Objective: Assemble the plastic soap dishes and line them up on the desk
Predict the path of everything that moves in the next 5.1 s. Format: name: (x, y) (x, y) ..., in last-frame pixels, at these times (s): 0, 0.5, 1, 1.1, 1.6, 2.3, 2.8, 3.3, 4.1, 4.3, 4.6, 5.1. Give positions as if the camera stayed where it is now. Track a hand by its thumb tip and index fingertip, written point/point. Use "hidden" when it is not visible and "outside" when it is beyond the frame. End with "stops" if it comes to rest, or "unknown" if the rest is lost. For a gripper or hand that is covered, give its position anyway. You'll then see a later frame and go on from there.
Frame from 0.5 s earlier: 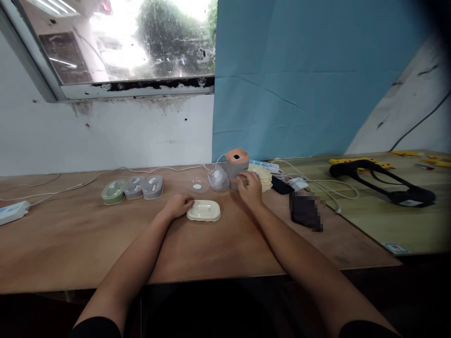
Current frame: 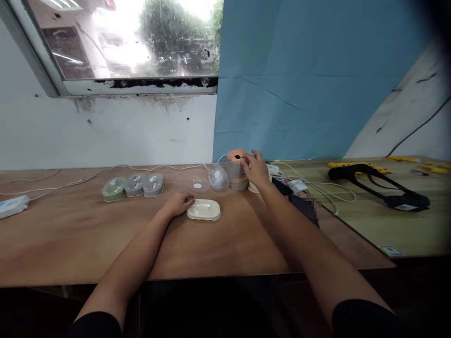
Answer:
cream soap dish base: (204, 209) (204, 209) (204, 209) (204, 209) (204, 209) (204, 209) (204, 209) (206, 218) stops
pink slotted soap dish insert: (237, 156) (227, 161) (203, 189) (204, 189) (204, 195) (204, 207) stops
left hand: (194, 200)/(195, 199) (194, 195)/(193, 186) (191, 190)/(189, 194) (192, 190)/(189, 194) (189, 191)/(183, 202) (195, 198)/(187, 205) (196, 197)/(194, 203) stops
right hand: (243, 162)/(243, 157) (238, 177)/(236, 175) (216, 202)/(217, 190) (215, 201)/(217, 189) (217, 193)/(220, 200) (213, 199)/(222, 210) (214, 199)/(221, 210) (216, 200)/(222, 210) (215, 199)/(223, 210) (215, 197)/(222, 209) (215, 196)/(219, 206) (216, 196)/(217, 204)

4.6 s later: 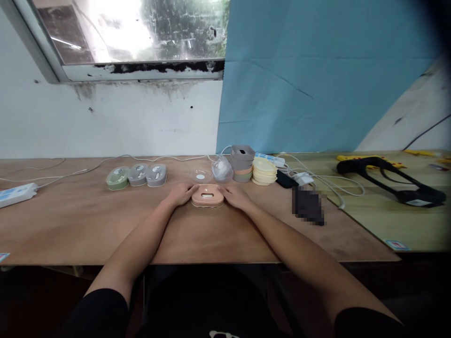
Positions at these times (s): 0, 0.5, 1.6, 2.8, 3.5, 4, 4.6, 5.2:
clear plastic lid: (200, 176) (200, 176) (200, 176) (200, 178) (204, 179) (203, 182) (202, 192) (202, 193)
left hand: (198, 186)/(196, 193) (197, 186)/(195, 193) (197, 187)/(198, 187) (195, 185)/(194, 182) (196, 181)/(192, 171) (192, 176)/(193, 178) (193, 180)/(187, 195) (194, 183)/(188, 195)
right hand: (218, 187)/(221, 197) (218, 186)/(219, 195) (213, 187)/(210, 185) (209, 190)/(208, 187) (217, 184)/(218, 173) (210, 194)/(216, 170) (210, 205)/(209, 185) (211, 208)/(209, 186)

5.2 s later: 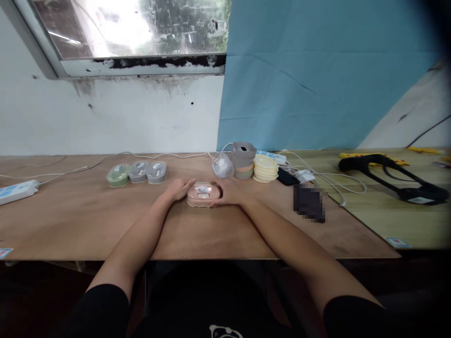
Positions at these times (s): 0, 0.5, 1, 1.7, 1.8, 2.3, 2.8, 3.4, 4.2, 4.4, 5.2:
cream soap dish base: (203, 206) (203, 196) hidden hidden hidden hidden hidden hidden hidden hidden hidden
pink slotted soap dish insert: (203, 195) (203, 188) (200, 191) (177, 173) (176, 173) (172, 171) stops
clear plastic lid: (203, 191) (203, 183) (200, 186) (176, 168) (175, 168) (172, 166) stops
cream soap dish base: (266, 162) (266, 162) (266, 162) (266, 162) (266, 162) (264, 161) (264, 160) (268, 154) (209, 177) (208, 184) (213, 198)
left hand: (195, 180)/(188, 193) (191, 176)/(189, 179) (204, 194)/(200, 183) (184, 177)/(180, 171) (183, 176)/(178, 171) (177, 175)/(171, 168) (183, 178)/(175, 168) (188, 183)/(181, 171) (198, 181)/(189, 161) (199, 185)/(200, 173) (203, 189)/(204, 190)
right hand: (211, 205)/(210, 183) (208, 196)/(211, 177) (207, 198)/(206, 181) (272, 162)/(275, 160) (272, 163)/(277, 162) (262, 163)/(267, 163) (260, 167)/(261, 165) (265, 162)/(265, 162) (227, 185)/(226, 181) (224, 185)/(221, 180) (251, 161)/(253, 154)

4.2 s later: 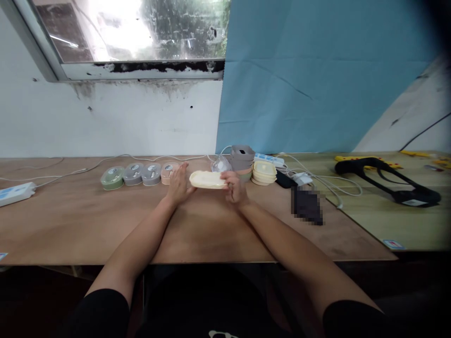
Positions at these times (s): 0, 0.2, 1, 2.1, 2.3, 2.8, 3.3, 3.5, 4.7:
cream soap dish base: (209, 180) (208, 187) (212, 201) (211, 204) (211, 205) (211, 205) (211, 205) (211, 205) (210, 213)
grey slotted soap dish insert: (242, 151) (242, 151) (242, 151) (249, 144) (243, 145) (203, 179) (207, 184) (209, 189) (210, 201)
left hand: (197, 184)/(188, 163) (199, 188)/(199, 176) (202, 191)/(203, 192) (201, 193)/(203, 193) (201, 190)/(202, 186) (193, 180)/(191, 171) unknown
right hand: (226, 188)/(225, 183) (224, 187)/(220, 182) (249, 164)/(251, 157) (252, 163)/(250, 161) (244, 167)/(243, 164) (215, 187)/(221, 187) (222, 178)/(220, 173) (221, 180)/(223, 188) (218, 190)/(224, 195)

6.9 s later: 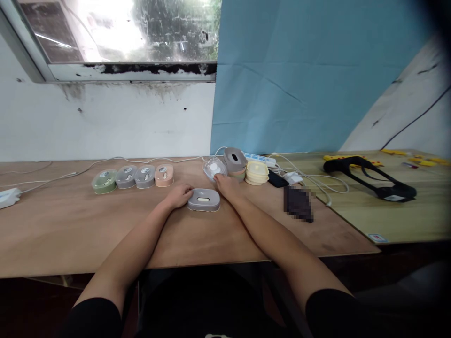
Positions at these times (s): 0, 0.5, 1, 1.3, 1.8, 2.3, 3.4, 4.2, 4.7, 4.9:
cream soap dish base: (204, 209) (204, 209) (203, 210) (202, 210) (202, 210) (202, 210) (204, 210) (202, 200) hidden hidden
grey slotted soap dish insert: (204, 199) (204, 199) (203, 200) (203, 200) (203, 200) (203, 200) (204, 200) (202, 190) (194, 184) (190, 179)
clear plastic lid: (214, 168) (214, 167) (201, 170) (196, 179) (198, 180) (202, 190) (203, 194) (201, 183) (194, 178) (190, 174)
left hand: (192, 191)/(196, 192) (192, 191)/(195, 191) (194, 190)/(195, 187) (190, 184)/(180, 166) (190, 184)/(185, 174) (194, 186)/(193, 180) (194, 185)/(191, 195) (192, 182)/(186, 177) (195, 192)/(192, 178) (190, 186)/(188, 175)
right hand: (215, 179)/(216, 178) (215, 178)/(215, 176) (210, 183)/(212, 179) (209, 188)/(210, 183) (212, 184)/(213, 173) (216, 181)/(220, 189) (213, 188)/(219, 196) (209, 182)/(209, 185) (204, 187)/(206, 188) (210, 184)/(210, 180)

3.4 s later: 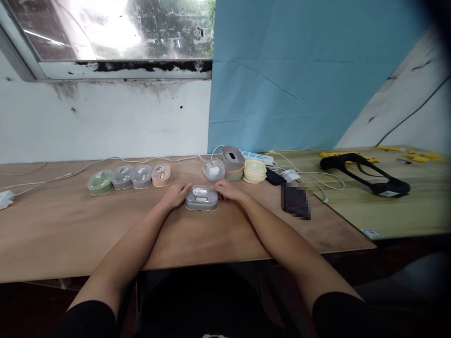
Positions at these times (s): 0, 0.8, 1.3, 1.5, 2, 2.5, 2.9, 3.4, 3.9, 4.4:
cream soap dish base: (202, 209) (200, 199) hidden hidden hidden hidden hidden hidden hidden hidden
grey slotted soap dish insert: (202, 199) (199, 189) (192, 183) (188, 179) (182, 176) stops
clear plastic lid: (201, 193) (198, 182) (192, 178) (187, 173) (181, 170) stops
cream soap dish base: (255, 166) (255, 166) (255, 166) (255, 166) (255, 166) (252, 166) (270, 150) (199, 185) (204, 198) (202, 201)
left hand: (191, 184)/(189, 194) (189, 182)/(184, 176) (193, 191)/(190, 177) (188, 185)/(185, 174) (178, 183)/(176, 171) (181, 184)/(175, 172) (184, 185)/(177, 171) (194, 189)/(184, 168) (197, 195)/(194, 189) (195, 195)/(194, 192)
right hand: (210, 187)/(217, 194) (206, 181)/(207, 184) (202, 186)/(204, 186) (207, 182)/(208, 179) (249, 164)/(248, 160) (246, 166)/(248, 169) (263, 159)/(263, 162) (217, 184)/(214, 186) (210, 183)/(211, 187) (233, 167)/(233, 160)

